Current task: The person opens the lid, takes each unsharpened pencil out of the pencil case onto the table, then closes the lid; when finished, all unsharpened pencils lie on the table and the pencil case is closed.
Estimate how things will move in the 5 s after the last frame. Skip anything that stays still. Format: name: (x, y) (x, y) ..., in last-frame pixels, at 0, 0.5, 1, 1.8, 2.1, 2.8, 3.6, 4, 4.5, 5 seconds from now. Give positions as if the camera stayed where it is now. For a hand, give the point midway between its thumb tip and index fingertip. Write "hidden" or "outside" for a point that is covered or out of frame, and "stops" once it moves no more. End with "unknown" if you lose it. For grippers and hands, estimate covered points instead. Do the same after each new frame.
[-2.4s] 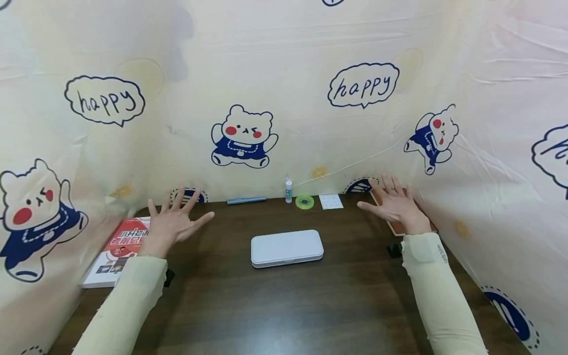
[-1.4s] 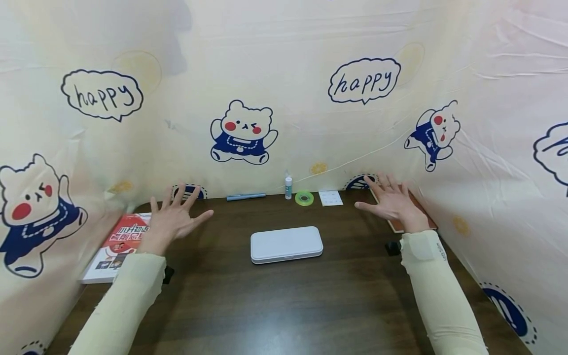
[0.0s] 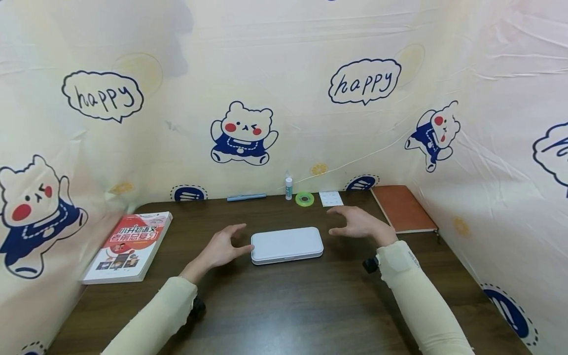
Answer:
left hand: (239, 235) (248, 245) (252, 246) (255, 245) (256, 246) (255, 246) (249, 242) (246, 248) (250, 241) (248, 237)
right hand: (319, 222) (305, 234) (293, 243) (284, 246) (284, 245) (285, 246) (288, 236) (293, 222) (305, 217) (303, 233)

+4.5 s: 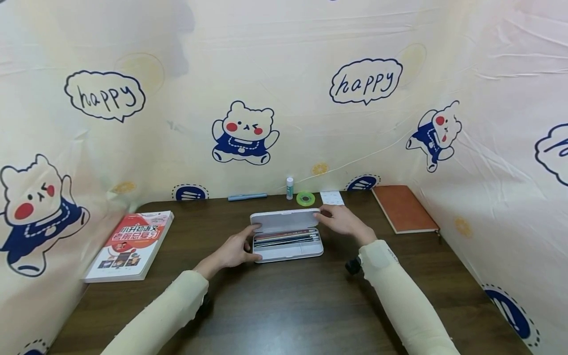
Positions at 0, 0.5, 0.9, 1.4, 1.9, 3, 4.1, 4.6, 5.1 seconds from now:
black pencil: hidden hidden hidden hidden (283, 233) (326, 225) (343, 232) stops
right hand: (306, 216) (304, 232) (297, 240) (297, 241) (298, 239) (339, 225) (355, 231) (352, 228) (332, 225)

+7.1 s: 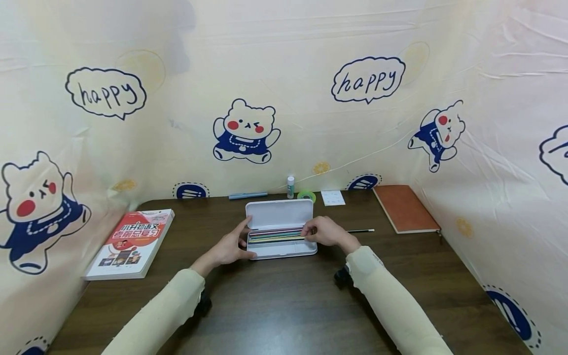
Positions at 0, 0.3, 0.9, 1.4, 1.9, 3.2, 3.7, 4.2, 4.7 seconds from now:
yellow pencil: (280, 238) (285, 234) (310, 231) (335, 229) (345, 235) stops
right hand: (296, 239) (300, 235) (323, 228) (348, 228) (360, 233) (335, 228) (308, 232) (296, 239) (295, 241)

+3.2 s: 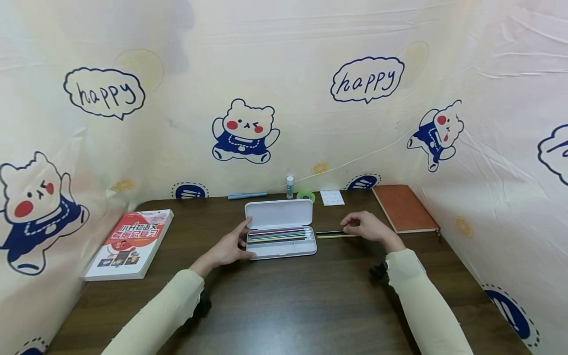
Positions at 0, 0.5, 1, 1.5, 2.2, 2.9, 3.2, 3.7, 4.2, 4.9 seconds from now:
dark blue pencil: hidden hidden hidden hidden (282, 234) (305, 232) (319, 231) (342, 232) (346, 238) (350, 240)
right hand: (334, 228) (307, 232) (296, 239) (294, 241) (297, 237) (319, 231) (334, 231) (357, 234) (361, 237) (357, 236)

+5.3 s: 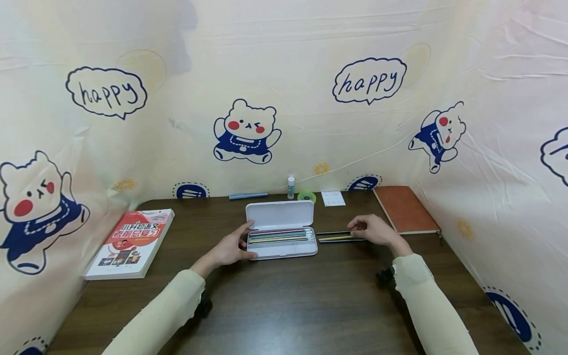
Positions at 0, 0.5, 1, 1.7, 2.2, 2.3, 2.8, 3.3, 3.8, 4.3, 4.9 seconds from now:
blue pencil: hidden hidden hidden hidden hidden (280, 237) (291, 234) (314, 233) (338, 236) (351, 245) (350, 246)
right hand: (341, 232) (317, 233) (300, 239) (295, 242) (295, 241) (296, 240) (306, 234) (329, 232) (354, 235) (367, 244) (365, 244)

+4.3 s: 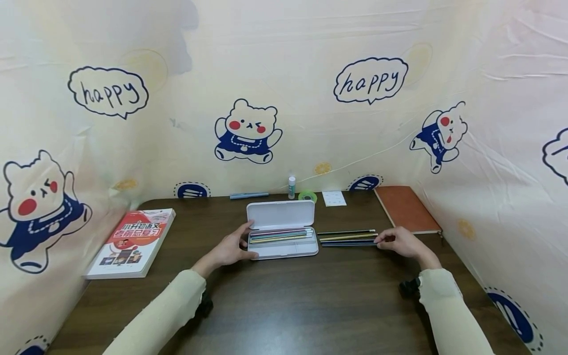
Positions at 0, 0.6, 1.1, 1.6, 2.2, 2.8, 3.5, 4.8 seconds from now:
yellow pencil: hidden hidden hidden hidden hidden hidden (280, 239) (304, 233)
right hand: (368, 244) (366, 244) (356, 237) (329, 230) (304, 235) (296, 241) (296, 241) (319, 234)

